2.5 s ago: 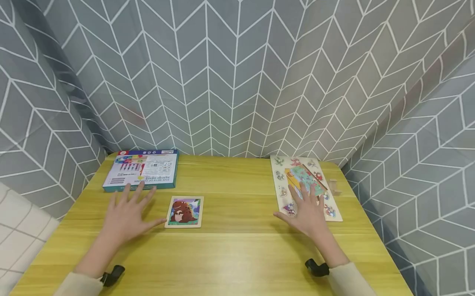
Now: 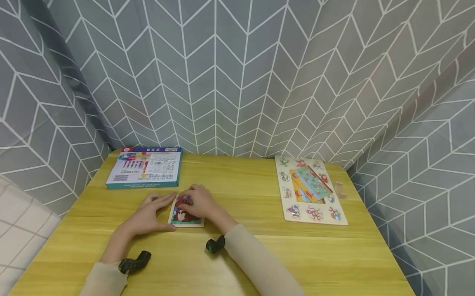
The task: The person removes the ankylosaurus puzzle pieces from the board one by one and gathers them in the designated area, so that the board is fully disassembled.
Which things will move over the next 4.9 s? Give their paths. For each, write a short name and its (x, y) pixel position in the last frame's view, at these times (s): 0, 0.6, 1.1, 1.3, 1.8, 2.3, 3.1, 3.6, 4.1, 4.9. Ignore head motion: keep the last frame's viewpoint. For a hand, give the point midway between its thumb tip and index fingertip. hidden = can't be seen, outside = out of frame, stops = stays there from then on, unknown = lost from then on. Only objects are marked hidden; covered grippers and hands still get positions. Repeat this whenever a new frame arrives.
purple and brown corner puzzle piece: (180, 203) (180, 203) (180, 203) (180, 203) (179, 203) (180, 202) (180, 201) (181, 200) (205, 196) (211, 197)
right hand: (175, 203) (179, 203) (177, 203) (177, 203) (175, 203) (175, 203) (175, 203) (175, 201) (203, 195) (209, 197)

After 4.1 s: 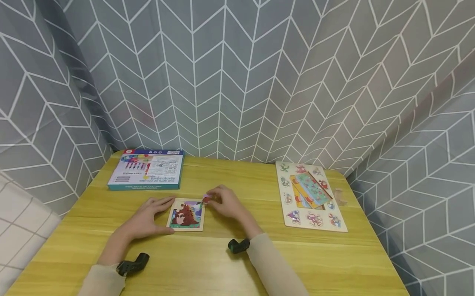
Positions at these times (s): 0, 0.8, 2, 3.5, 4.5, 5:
purple and brown edge puzzle piece: (189, 206) (189, 206) (189, 206) (188, 204) (189, 202) (208, 195)
right hand: (204, 199) (210, 201) (180, 205) (181, 208) (182, 203) (204, 196)

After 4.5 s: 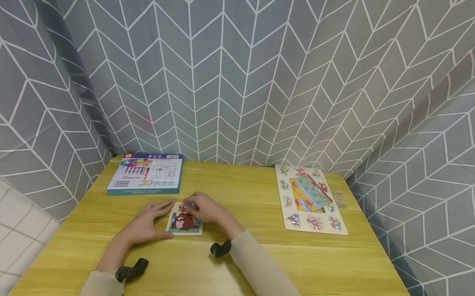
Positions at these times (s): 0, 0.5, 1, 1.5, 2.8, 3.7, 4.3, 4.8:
purple and brown edge puzzle piece: (189, 206) (207, 199) (227, 204) stops
right hand: (181, 207) (203, 200) (224, 203) (226, 206) (190, 210) (190, 211) (194, 210) (195, 209)

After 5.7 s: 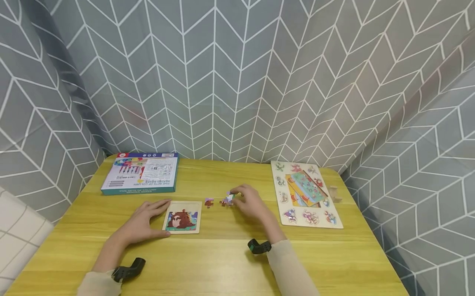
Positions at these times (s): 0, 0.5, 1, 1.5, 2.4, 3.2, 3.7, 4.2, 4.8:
pale blue and green corner puzzle piece: (229, 198) (241, 203) (240, 204) (241, 203) hidden (241, 203) stops
right hand: (228, 197) (239, 203) (239, 203) (240, 202) (210, 196) (174, 216) stops

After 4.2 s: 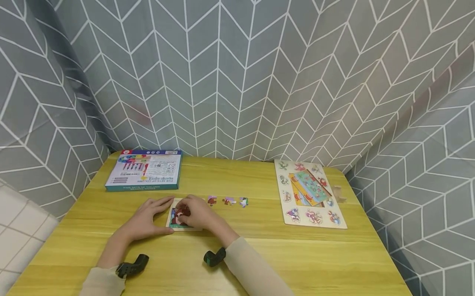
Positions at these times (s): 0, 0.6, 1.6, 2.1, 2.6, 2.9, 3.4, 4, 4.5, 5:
blue and brown dinosaur-face puzzle piece: (177, 214) (178, 213) (214, 212) stops
right hand: (174, 215) (175, 213) (212, 214) (209, 215) (210, 215) (210, 214) (206, 205) (184, 210) stops

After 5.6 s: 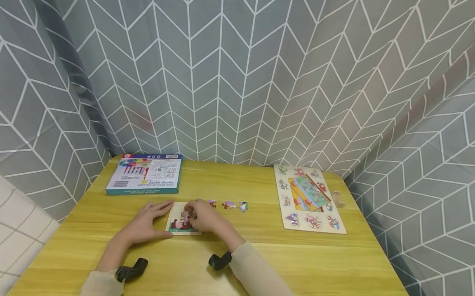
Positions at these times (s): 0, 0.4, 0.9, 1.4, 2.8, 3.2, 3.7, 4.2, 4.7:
brown center puzzle piece: (189, 214) (188, 215) (186, 214) (200, 210) (229, 217) (228, 217) (229, 217) hidden hidden
right hand: (184, 216) (183, 217) (182, 214) (198, 209) (227, 218) (227, 217) (227, 217) (214, 207) (192, 215)

